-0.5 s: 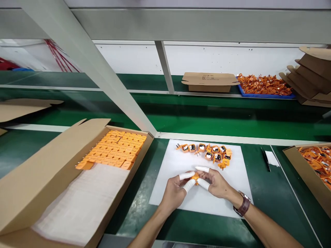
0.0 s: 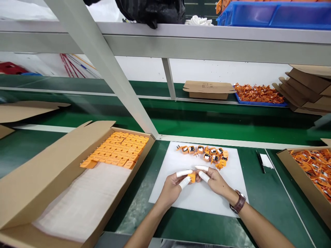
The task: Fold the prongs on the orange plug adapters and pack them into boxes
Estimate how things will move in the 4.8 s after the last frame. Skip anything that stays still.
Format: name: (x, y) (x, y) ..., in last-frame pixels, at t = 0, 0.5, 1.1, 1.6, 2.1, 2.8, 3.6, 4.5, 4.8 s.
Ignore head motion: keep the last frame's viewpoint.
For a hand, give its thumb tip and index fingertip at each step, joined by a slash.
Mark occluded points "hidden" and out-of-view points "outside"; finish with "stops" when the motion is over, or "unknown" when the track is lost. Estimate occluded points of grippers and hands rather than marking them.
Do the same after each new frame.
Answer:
orange plug adapter: (192, 178) (194, 177) (194, 177) (195, 177) (194, 176) (194, 175) (193, 175) (195, 174) (197, 172)
left hand: (192, 179)/(193, 172) (194, 181)/(195, 175) (196, 186)/(194, 174) (197, 183)/(195, 174) (194, 178)/(193, 171) (194, 180)/(196, 173) (194, 181)/(193, 170) (196, 176)/(194, 172) (198, 173)/(195, 169)
right hand: (198, 174)/(193, 168) (194, 183)/(192, 169) (196, 178)/(194, 166) (196, 180)/(194, 167) (199, 177)/(194, 167) (194, 180)/(193, 167) (197, 178)/(195, 166) (201, 173)/(198, 170) (201, 177)/(197, 170)

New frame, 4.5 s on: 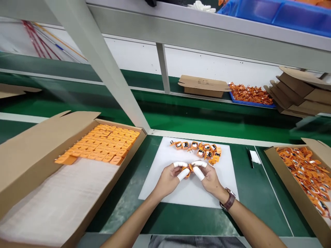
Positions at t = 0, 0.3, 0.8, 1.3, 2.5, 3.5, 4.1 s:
left hand: (190, 171)/(188, 167) (192, 169)/(188, 165) (189, 170)/(191, 162) (189, 173)/(191, 166) (190, 169)/(191, 162) (193, 179)/(188, 166) (191, 176)/(192, 170)

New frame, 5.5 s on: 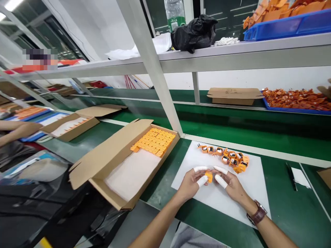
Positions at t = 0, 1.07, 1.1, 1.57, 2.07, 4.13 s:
orange plug adapter: (208, 177) (214, 175) (215, 175) (194, 161) (144, 159) (141, 149)
left hand: (210, 177)/(209, 170) (215, 184)/(215, 175) (215, 182)/(215, 174) (192, 167)/(191, 161) (151, 158)/(146, 154) (208, 152)/(202, 141)
right hand: (217, 177)/(213, 168) (218, 176)/(216, 167) (218, 176)/(216, 167) (219, 176)/(215, 170) (214, 179)/(212, 171) (212, 179)/(209, 174)

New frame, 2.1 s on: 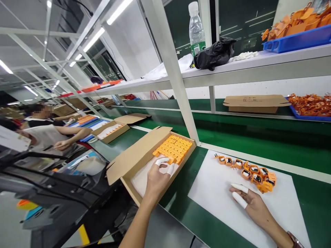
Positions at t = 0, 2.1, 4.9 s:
orange plug adapter: (164, 165) (161, 155) (161, 155)
orange plug adapter: (221, 159) (216, 159) (226, 179)
left hand: (171, 165)/(167, 160) (226, 164)/(219, 151) (226, 183)/(226, 180)
right hand: (234, 195)/(230, 185) (231, 195)/(228, 188) (297, 187)/(277, 169)

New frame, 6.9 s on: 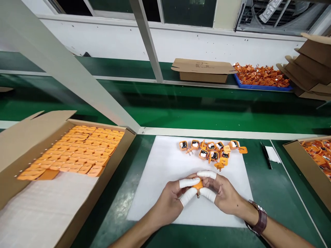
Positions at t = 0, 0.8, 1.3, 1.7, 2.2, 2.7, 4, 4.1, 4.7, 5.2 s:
orange plug adapter: (198, 185) (192, 180) (66, 170) (42, 177) (49, 176) (56, 175) stops
orange plug adapter: (184, 145) (184, 145) (184, 145) (184, 145) (184, 145) (183, 145) (195, 180) stops
left hand: (199, 193)/(205, 183) (202, 191)/(201, 169) (73, 175)/(59, 156) (48, 185)/(48, 173) (40, 172)/(26, 153) (187, 150)/(187, 136) (195, 184)/(199, 172) (196, 182)/(197, 171) (198, 183)/(202, 169) (197, 185)/(202, 168)
right hand: (200, 193)/(196, 177) (209, 178)/(199, 172) (206, 187)/(199, 176) (204, 189)/(197, 177) (202, 190)/(194, 184) (204, 193)/(197, 196) (205, 188)/(201, 182) (206, 187)/(202, 180) (206, 188)/(198, 179) (201, 187)/(196, 174)

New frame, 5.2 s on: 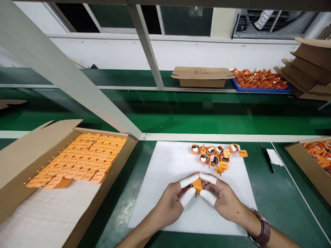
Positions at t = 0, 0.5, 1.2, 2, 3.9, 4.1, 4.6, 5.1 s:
orange plug adapter: (197, 185) (197, 181) (199, 180) (200, 186) hidden hidden (42, 218) (42, 218)
orange plug adapter: (195, 148) (195, 148) (195, 148) (195, 148) (195, 148) (195, 148) (193, 147) (197, 180)
left hand: (197, 190)/(202, 173) (197, 192)/(202, 175) (199, 189)/(203, 179) (197, 189)/(198, 176) (48, 184)/(44, 164) (116, 172)/(114, 153) (196, 152)/(199, 141) (194, 187)/(208, 178)
right hand: (200, 193)/(196, 179) (198, 191)/(197, 180) (202, 190)/(198, 175) (204, 187)/(199, 173) (200, 194)/(195, 189) (198, 198)/(200, 201) (202, 194)/(197, 194) (214, 188)/(208, 176)

